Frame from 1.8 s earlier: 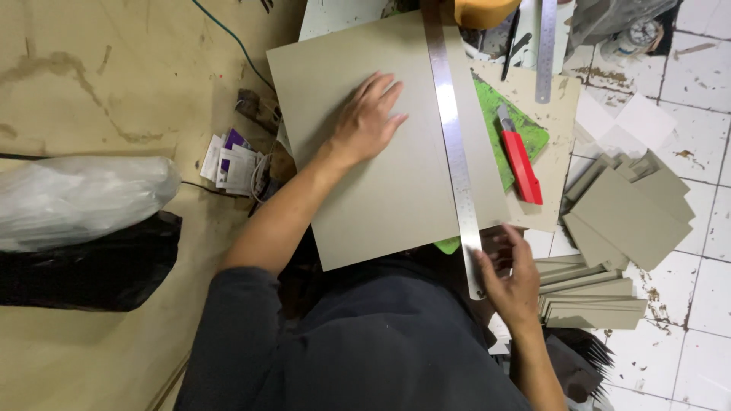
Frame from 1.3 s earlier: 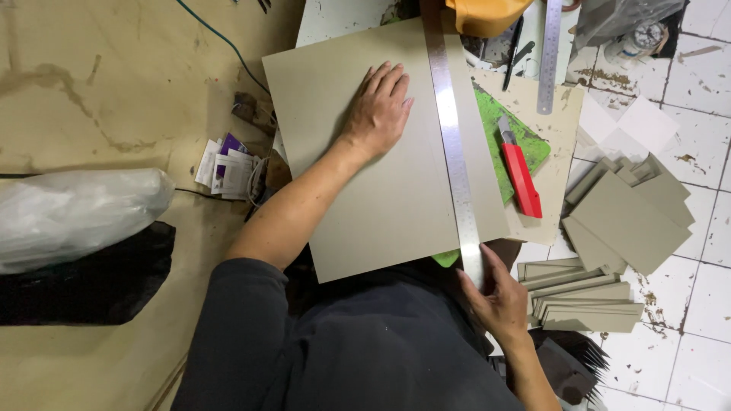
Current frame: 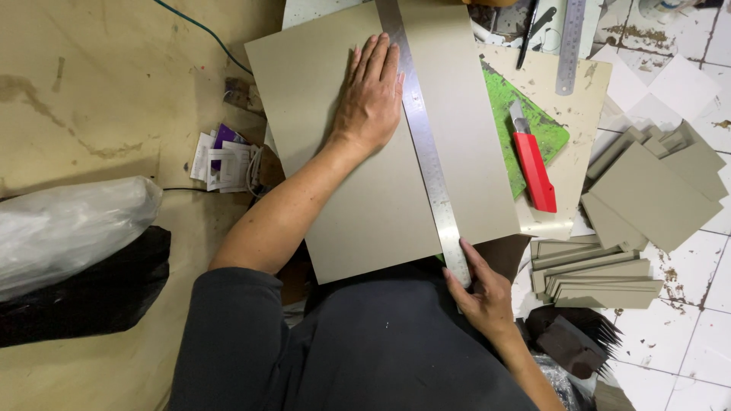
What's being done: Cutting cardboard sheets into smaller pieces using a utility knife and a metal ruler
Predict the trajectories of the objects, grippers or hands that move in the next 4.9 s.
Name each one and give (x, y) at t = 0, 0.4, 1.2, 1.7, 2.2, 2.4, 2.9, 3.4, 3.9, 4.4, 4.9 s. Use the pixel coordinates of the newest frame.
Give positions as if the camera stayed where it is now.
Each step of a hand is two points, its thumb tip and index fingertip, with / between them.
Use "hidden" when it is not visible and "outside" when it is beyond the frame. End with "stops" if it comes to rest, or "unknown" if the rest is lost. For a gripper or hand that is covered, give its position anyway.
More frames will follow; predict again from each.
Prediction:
left hand: (403, 77)/(394, 44) (402, 77)/(395, 43) (406, 73)/(400, 48) (404, 75)/(398, 52) (415, 83)/(419, 52) stops

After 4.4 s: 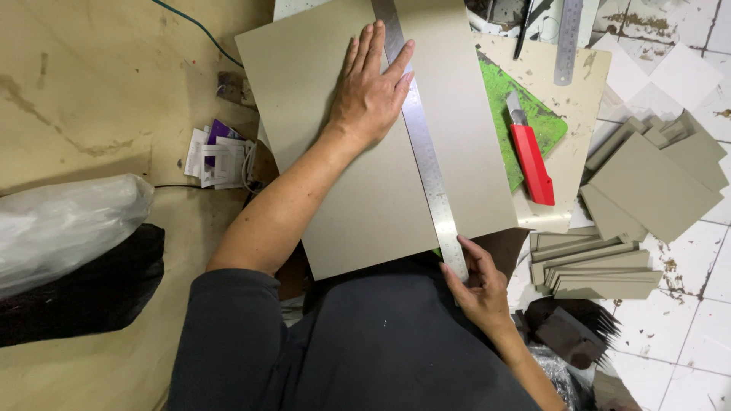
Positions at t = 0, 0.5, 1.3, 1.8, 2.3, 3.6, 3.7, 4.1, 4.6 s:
left hand: (411, 76)/(411, 41) (412, 74)/(411, 43) (410, 76)/(412, 41) (409, 77)/(409, 40) (410, 76)/(411, 41) (413, 73)/(413, 40) (414, 73)/(413, 41) (413, 77)/(397, 37) (420, 133)/(393, 37)
right hand: (444, 270)/(461, 239) (446, 271)/(463, 242) (445, 270)/(461, 241) (444, 267)/(458, 241) (444, 268)/(458, 241) (448, 268)/(465, 239) (448, 268)/(464, 239) (447, 266)/(458, 242) (507, 200)/(533, 175)

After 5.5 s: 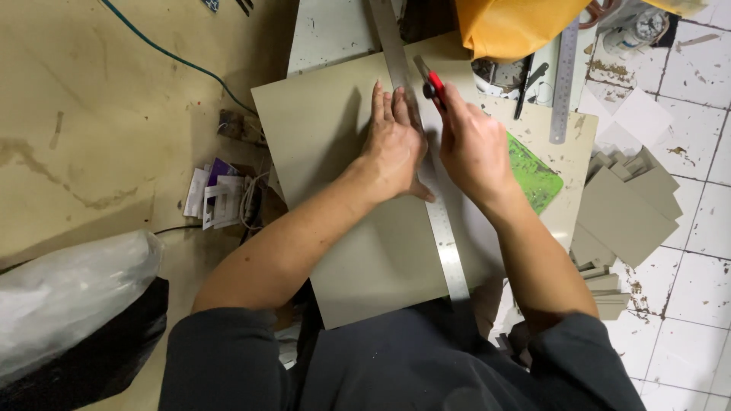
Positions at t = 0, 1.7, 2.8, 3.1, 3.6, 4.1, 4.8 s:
red utility knife: (437, 91) (484, 323) (422, 68) (433, 109) (483, 310) (489, 317) (430, 74)
left hand: (432, 206)/(412, 111) (432, 201)/(403, 143) (435, 202)/(428, 108) (434, 200)/(415, 120) unknown
right hand: (445, 118)/(446, 86) (512, 385)/(499, 335) (433, 100)/(428, 67) (457, 145)/(433, 104) (504, 367)/(495, 316) (533, 384)/(504, 328) (448, 110)/(439, 69)

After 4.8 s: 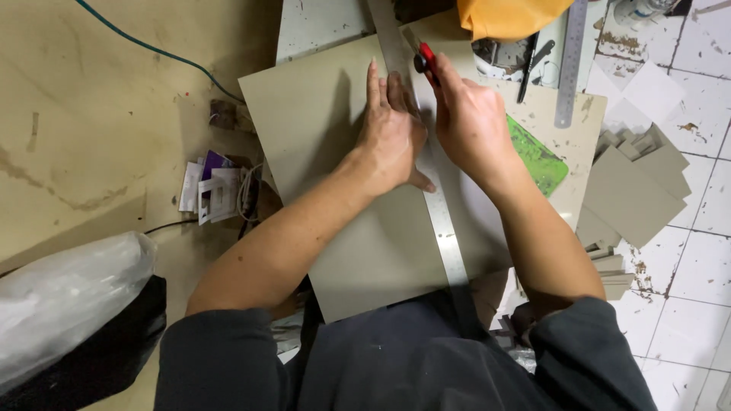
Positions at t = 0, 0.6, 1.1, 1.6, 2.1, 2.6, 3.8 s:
red utility knife: (429, 59) (429, 80) (487, 297) (497, 309) (453, 94) (419, 47) (493, 313)
left hand: (435, 193)/(420, 112) (436, 192)/(415, 96) (432, 189)/(411, 120) unknown
right hand: (449, 99)/(439, 55) (456, 117)/(428, 77) (506, 355)/(497, 301) (532, 372)/(508, 312) (463, 123)/(461, 94) (437, 83)/(423, 50) (513, 369)/(502, 320)

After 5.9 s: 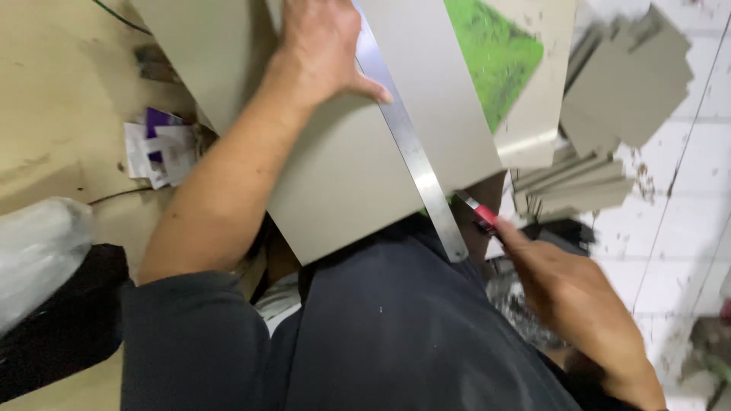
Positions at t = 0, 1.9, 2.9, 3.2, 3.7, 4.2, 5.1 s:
red utility knife: (489, 218) (466, 226) outside outside (448, 181) (478, 218) outside
left hand: (389, 102)/(329, 21) (385, 102)/(340, 30) (388, 105)/outside (387, 108)/outside (385, 103)/(353, 21) (383, 99)/(329, 27) (388, 104)/outside
right hand: (519, 266)/(497, 207) (499, 284)/(478, 233) outside outside (483, 237)/(459, 182) (527, 283)/(485, 216) outside

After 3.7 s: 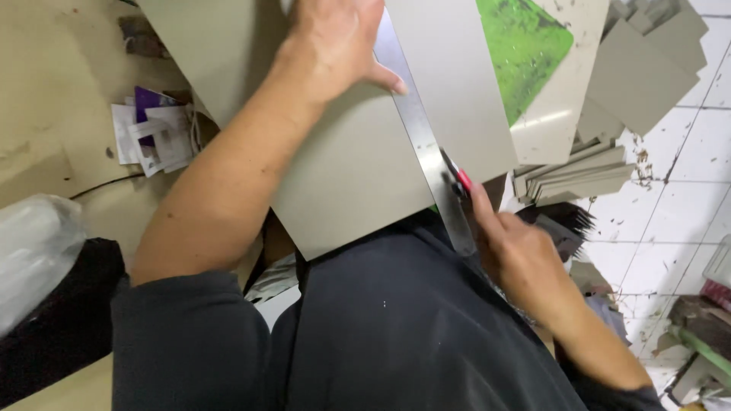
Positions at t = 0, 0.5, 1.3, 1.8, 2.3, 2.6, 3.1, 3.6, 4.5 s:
red utility knife: (466, 184) (495, 222) outside (414, 58) (479, 222) (486, 221) outside outside (489, 227)
left hand: (401, 95)/(370, 0) (399, 90)/(343, 8) (405, 98)/outside (403, 89)/outside unknown
right hand: (499, 243)/(479, 186) (542, 290)/(503, 222) outside (449, 111)/(417, 50) (503, 278)/(492, 231) (523, 289)/(496, 226) outside outside (512, 272)/(502, 228)

